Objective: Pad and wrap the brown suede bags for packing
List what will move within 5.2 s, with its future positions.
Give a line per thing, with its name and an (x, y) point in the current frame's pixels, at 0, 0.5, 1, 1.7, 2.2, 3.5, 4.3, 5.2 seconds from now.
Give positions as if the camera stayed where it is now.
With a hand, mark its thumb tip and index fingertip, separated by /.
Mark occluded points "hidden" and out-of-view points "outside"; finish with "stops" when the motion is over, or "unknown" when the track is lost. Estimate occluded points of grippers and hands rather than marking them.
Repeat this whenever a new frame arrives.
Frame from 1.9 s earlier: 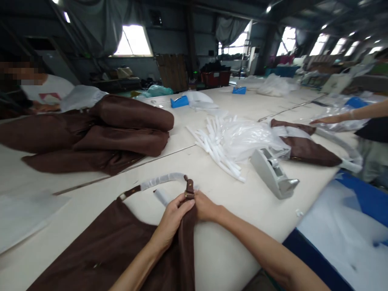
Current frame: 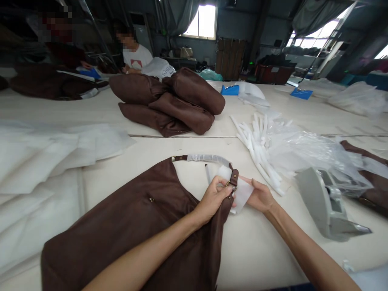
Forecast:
brown suede shoulder bag: (149, 226) (154, 224) (165, 209) (164, 216) (150, 229) (163, 214) (166, 214) (150, 223)
small white foam sheet: (236, 191) (233, 188) (231, 181) (233, 183) (232, 178) (223, 176) (227, 177) (224, 179)
left hand: (235, 186)/(226, 187) (225, 174)/(215, 170) (231, 169)/(226, 171) (234, 178)/(229, 175) (235, 172)/(230, 172) (223, 164)/(222, 171) (231, 167)/(234, 177) (230, 167)/(231, 179)
right hand: (252, 179)/(232, 184) (237, 178)/(235, 179) (240, 176)/(240, 175) (243, 182)/(239, 180) (247, 176)/(231, 172) (233, 178)/(230, 187) (227, 181)/(225, 190) (228, 172)/(232, 180)

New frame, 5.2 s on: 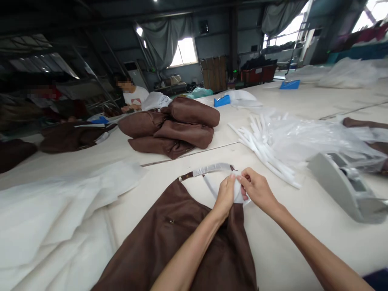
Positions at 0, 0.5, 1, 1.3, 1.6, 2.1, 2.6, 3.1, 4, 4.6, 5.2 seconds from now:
brown suede shoulder bag: (179, 242) (183, 244) (185, 243) (183, 243) (182, 242) (188, 230) (211, 205) (208, 205) (188, 229) (189, 224) (194, 216)
small white foam sheet: (237, 186) (239, 186) (237, 184) (232, 183) (239, 185) (238, 185) (246, 184) (248, 188) (249, 189) (247, 191) (243, 189)
piece of clear tape: hidden hidden hidden hidden hidden hidden hidden (378, 190) (333, 209) (249, 192) (247, 191)
left hand: (238, 173)/(244, 184) (245, 183)/(243, 186) (243, 182)/(242, 182) (236, 181)/(235, 187) (243, 181)/(242, 188) (243, 186)/(241, 192) (253, 187)/(247, 194) (255, 190)/(249, 196) (253, 190)/(250, 196) (248, 190)/(251, 198) (243, 187)/(246, 197)
right hand: (239, 178)/(244, 185) (243, 174)/(247, 180) (238, 194)/(248, 199) (235, 201)/(242, 206) (238, 180)/(242, 193) (236, 173)/(232, 184) outside/(387, 187) (370, 180)/(381, 192) (347, 218)/(352, 232) (250, 190)/(258, 200) (249, 191)/(251, 198)

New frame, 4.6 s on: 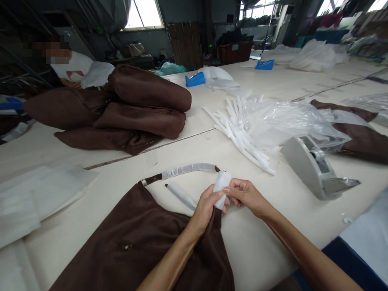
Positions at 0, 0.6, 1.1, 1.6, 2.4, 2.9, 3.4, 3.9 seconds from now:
brown suede shoulder bag: (142, 255) (150, 241) (156, 232) (136, 268) (147, 276) outside (199, 281) (198, 276)
small white foam sheet: (221, 189) (215, 191) (219, 195) (226, 187) (231, 165) stops
left hand: (223, 189)/(226, 195) (217, 185)/(221, 196) (221, 183)/(226, 190) (215, 179)/(227, 189) (153, 179)/(158, 176) (130, 185)/(127, 186) (184, 221)/(183, 220) (192, 189)/(186, 197)
right hand: (225, 189)/(233, 197) (223, 190)/(226, 196) (220, 186)/(221, 188) (223, 190)/(224, 196) (231, 227)/(225, 204) (228, 245)/(222, 244) (207, 181)/(193, 168) (193, 174)/(188, 174)

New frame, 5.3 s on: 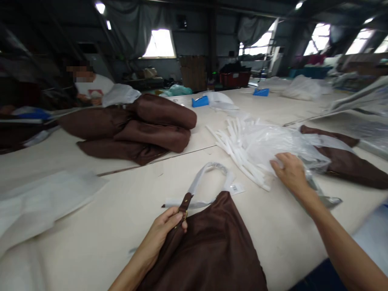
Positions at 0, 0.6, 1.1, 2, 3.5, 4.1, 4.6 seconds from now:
brown suede shoulder bag: (209, 255) outside outside outside outside outside outside
small white foam sheet: (279, 163) (197, 220) (190, 221) (176, 214) (177, 211) (177, 218) (177, 219)
left hand: (185, 213)/(184, 220) (176, 217)/(181, 220) (173, 217)/(177, 216) (164, 208)/(172, 203) (181, 226)/(187, 218) (172, 228)/(175, 214) (163, 223)/(174, 229)
right hand: (272, 162)/(272, 163) (188, 213)/(189, 210) (187, 209)/(188, 206) (171, 213)/(177, 201) (192, 212)/(178, 188) (188, 209)/(182, 206) (188, 207)/(189, 219)

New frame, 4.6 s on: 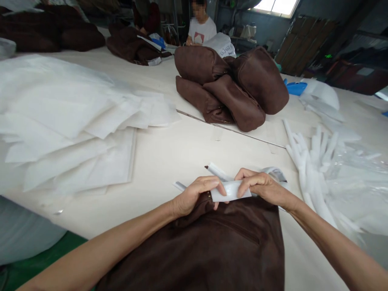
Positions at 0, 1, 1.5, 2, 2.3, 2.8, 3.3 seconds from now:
brown suede shoulder bag: (209, 251) (251, 242) (249, 239) (247, 237) (247, 253) (240, 262) (246, 264)
small white foam sheet: (230, 191) (247, 186) (245, 185) (244, 183) (249, 187) (246, 189) (245, 187)
piece of clear tape: hidden hidden outside outside outside (248, 191) (246, 192)
left hand: (221, 185)/(224, 195) (250, 194)/(242, 194) unknown
right hand: (244, 189)/(239, 199) outside outside outside outside (252, 194)/(252, 205) (249, 195)/(248, 203)

